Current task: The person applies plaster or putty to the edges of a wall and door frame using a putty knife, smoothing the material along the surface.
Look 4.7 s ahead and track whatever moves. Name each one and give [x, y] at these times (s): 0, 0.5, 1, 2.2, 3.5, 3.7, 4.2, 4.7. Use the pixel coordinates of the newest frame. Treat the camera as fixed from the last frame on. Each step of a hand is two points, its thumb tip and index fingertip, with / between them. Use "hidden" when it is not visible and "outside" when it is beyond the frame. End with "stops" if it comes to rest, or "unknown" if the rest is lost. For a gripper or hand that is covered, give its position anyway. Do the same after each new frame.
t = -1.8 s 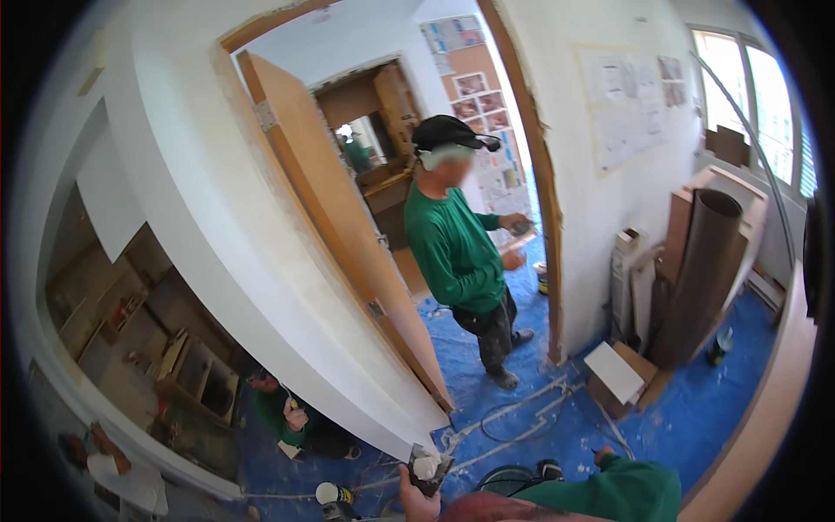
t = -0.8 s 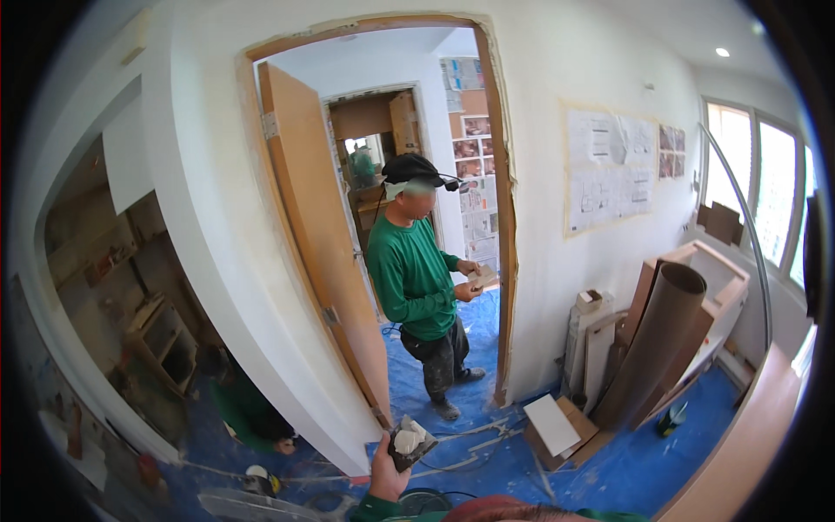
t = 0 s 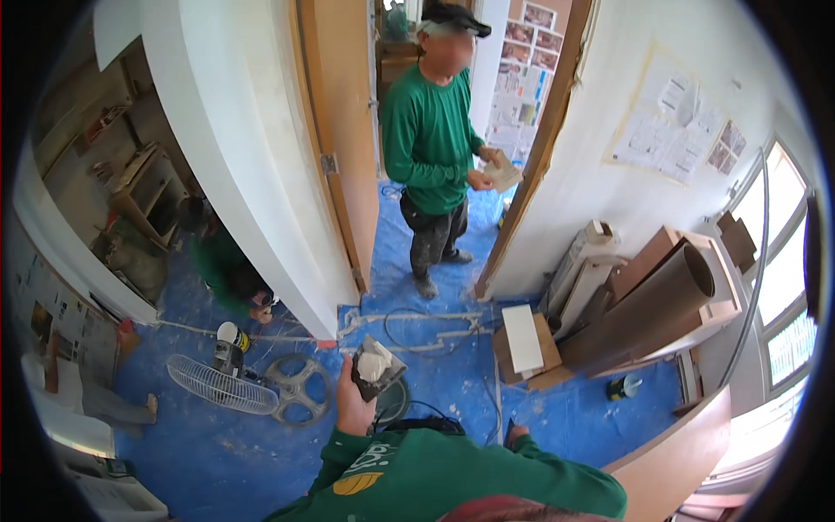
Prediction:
wide scraper loaded with putty: [374, 367] [290, 353] [262, 360] [408, 298] [434, 226] [443, 157] [438, 118] [396, 106]
metal putty knife: [510, 429] [477, 469] [464, 450] [514, 447] [559, 318] [544, 299] [558, 253] [618, 101]
left hand: [343, 358]/[365, 349] [263, 336]/[287, 331] [236, 344]/[257, 340] [389, 278]/[402, 280] [411, 216]/[428, 219] [418, 141]/[436, 149] [415, 100]/[430, 107] [374, 92]/[385, 97]
right hand: [506, 440]/[510, 438] [471, 467]/[474, 470] [464, 449]/[465, 450] [519, 448]/[517, 441] [562, 320]/[562, 321] [547, 297]/[542, 299] [566, 256]/[565, 258] [631, 107]/[629, 102]

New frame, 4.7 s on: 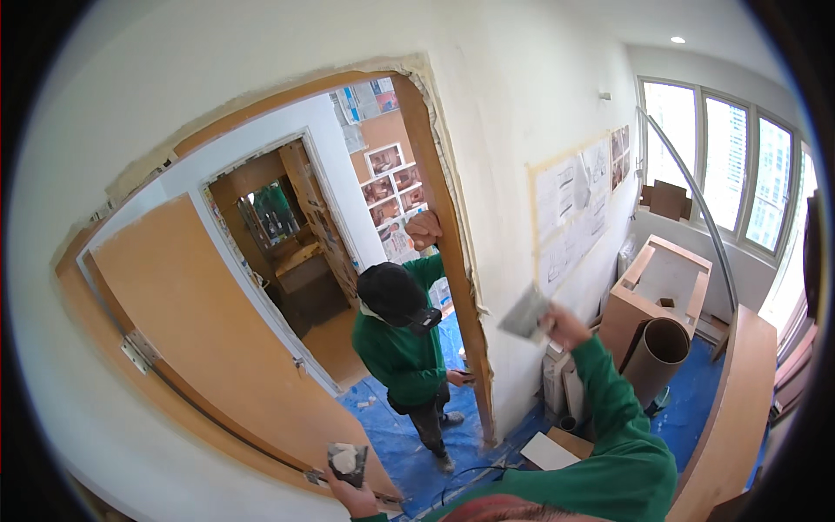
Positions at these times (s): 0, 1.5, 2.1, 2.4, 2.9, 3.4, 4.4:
wide scraper loaded with putty: [346, 463] [350, 509] outside outside outside outside [305, 513]
metal putty knife: [528, 315] [371, 28] [178, 94] [141, 173] [84, 226] [104, 375] [270, 481]
left hand: [321, 467]/[328, 455] outside/[330, 507] outside outside outside outside [301, 510]/[286, 502]
right hand: [544, 313]/[540, 305] [394, 30]/[375, 27] [202, 90]/[191, 89] [160, 168]/[152, 164] [91, 223]/[87, 220] [123, 379]/[119, 370] [278, 129]/[292, 67]

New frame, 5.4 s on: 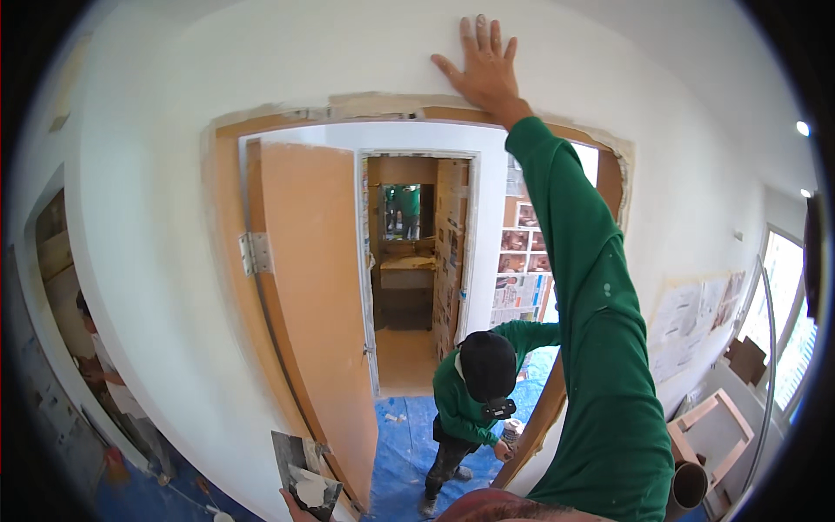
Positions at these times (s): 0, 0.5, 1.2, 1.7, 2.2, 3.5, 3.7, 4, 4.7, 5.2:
wide scraper loaded with putty: [313, 491] [310, 494] [322, 479] [298, 489] [294, 503] [290, 502] [297, 494] [313, 487] [325, 475] [324, 477]
metal putty knife: [292, 452] [287, 454] [313, 439] [281, 451] [269, 463] [274, 464] [286, 456] [305, 448] [320, 436] [315, 437]
left hand: [285, 488]/[296, 475] [278, 492]/[291, 479] [294, 476]/[304, 462] [270, 486]/[282, 471] [298, 507]/[271, 494] [266, 499]/[278, 490] [279, 497]/[276, 483] [321, 495]/[295, 477] [304, 476]/[310, 460] [293, 476]/[306, 460]
right hand: [436, 59]/[467, 18] [433, 57]/[452, 16] [558, 90]/[578, 61] [573, 91]/[609, 81] [383, 80]/[406, 35] [414, 137]/[426, 85] [461, 138]/[476, 90] [523, 140]/[539, 100] [596, 153]/[622, 130] [606, 151]/[621, 130]

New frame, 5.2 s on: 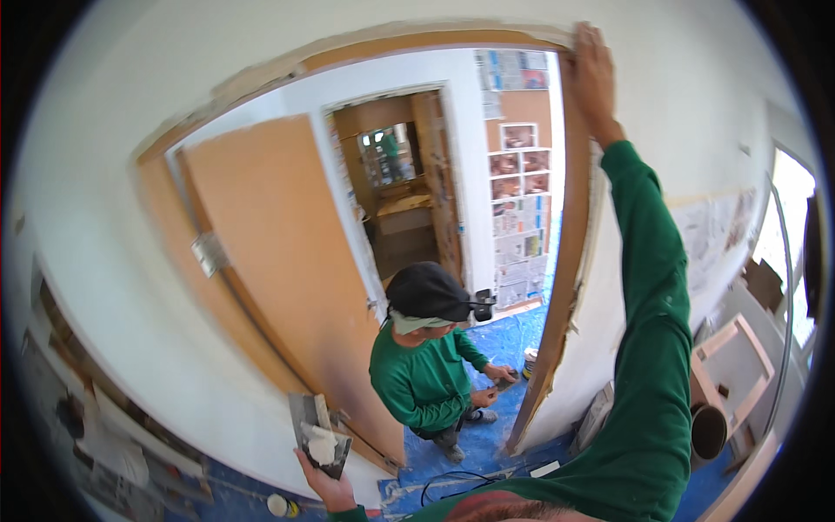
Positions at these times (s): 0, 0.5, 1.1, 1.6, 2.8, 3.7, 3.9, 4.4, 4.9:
wide scraper loaded with putty: [324, 450] [323, 456] [312, 469] [306, 470] [326, 423] [319, 442] [316, 442] [305, 447] [308, 454]
metal putty knife: [309, 412] [302, 423] [289, 436] [288, 437] [320, 382] [309, 401] [305, 404] [292, 411] [291, 419]
left hand: [294, 454]/[305, 436] [291, 462]/[302, 443] [283, 475]/[291, 457] [278, 475]/[291, 459] [304, 426]/[308, 408] [298, 443]/[303, 428] [281, 443]/[292, 427] [289, 454]/[289, 441] [279, 461]/[290, 445]
right hand: [567, 52]/[580, 25] [568, 49]/[581, 23] [568, 53]/[579, 26] [564, 56]/[577, 29] [574, 110]/[588, 76] [575, 101]/[587, 76] [584, 74]/[580, 62] [575, 21]/[556, 17] [544, 16]/[527, 13]

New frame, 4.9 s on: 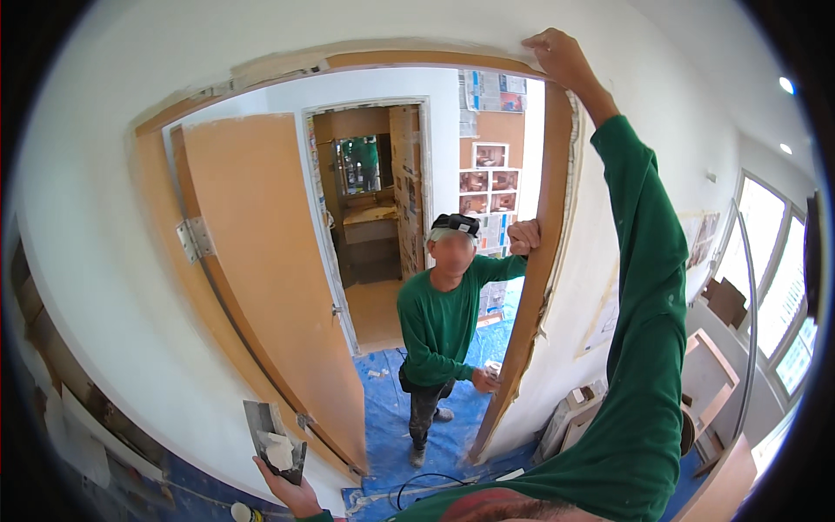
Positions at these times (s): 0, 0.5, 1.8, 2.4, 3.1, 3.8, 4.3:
wide scraper loaded with putty: [282, 455] [287, 477] [314, 478] [318, 466] [273, 456] [246, 470] [236, 473]
metal putty knife: [264, 419] [263, 442] [291, 445] [309, 428] [258, 418] [222, 439] [213, 445]
left hand: [253, 463]/[262, 447] [259, 484]/[267, 467] [282, 482]/[295, 466] [285, 460]/[298, 447] [247, 459]/[255, 445] [549, 259]/[546, 223] [535, 281]/[534, 246]
right hand: [541, 48]/[526, 43] [370, 68]/[352, 32] [322, 93]/[318, 35] [472, 85]/[489, 36] [543, 85]/[572, 57] [538, 76]/[542, 55] [561, 39]/[571, 33]

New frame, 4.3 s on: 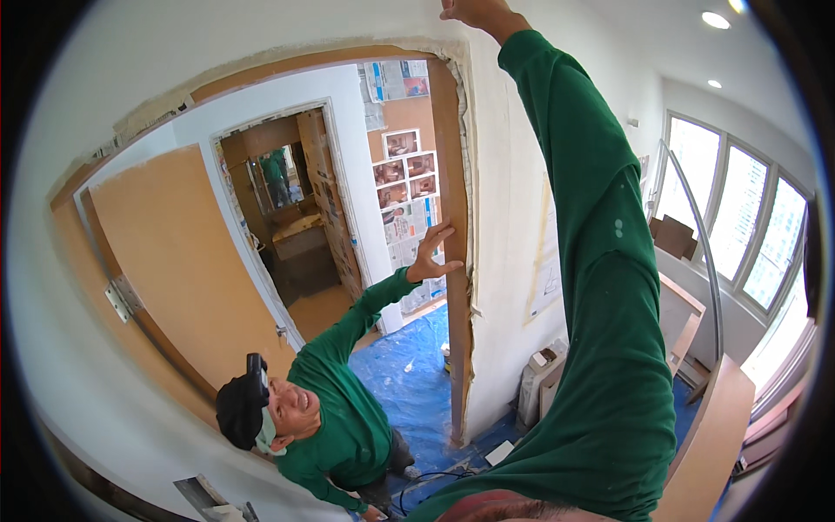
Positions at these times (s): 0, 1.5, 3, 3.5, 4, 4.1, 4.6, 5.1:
wide scraper loaded with putty: [227, 515] hidden hidden hidden [353, 469] [368, 465] [369, 468] [358, 475]
metal putty knife: [198, 493] hidden hidden hidden [329, 424] [349, 425] [350, 428] [347, 434]
left hand: [461, 263]/[451, 228] [464, 306]/[450, 287] unknown
right hand: [444, 13]/[454, 5] [457, 27]/[461, 19] [278, 84]/[267, 45] [379, 62]/[377, 26] [440, 59]/[452, 25] [433, 59]/[450, 25] [316, 75]/[335, 24] [231, 106]/[246, 49]

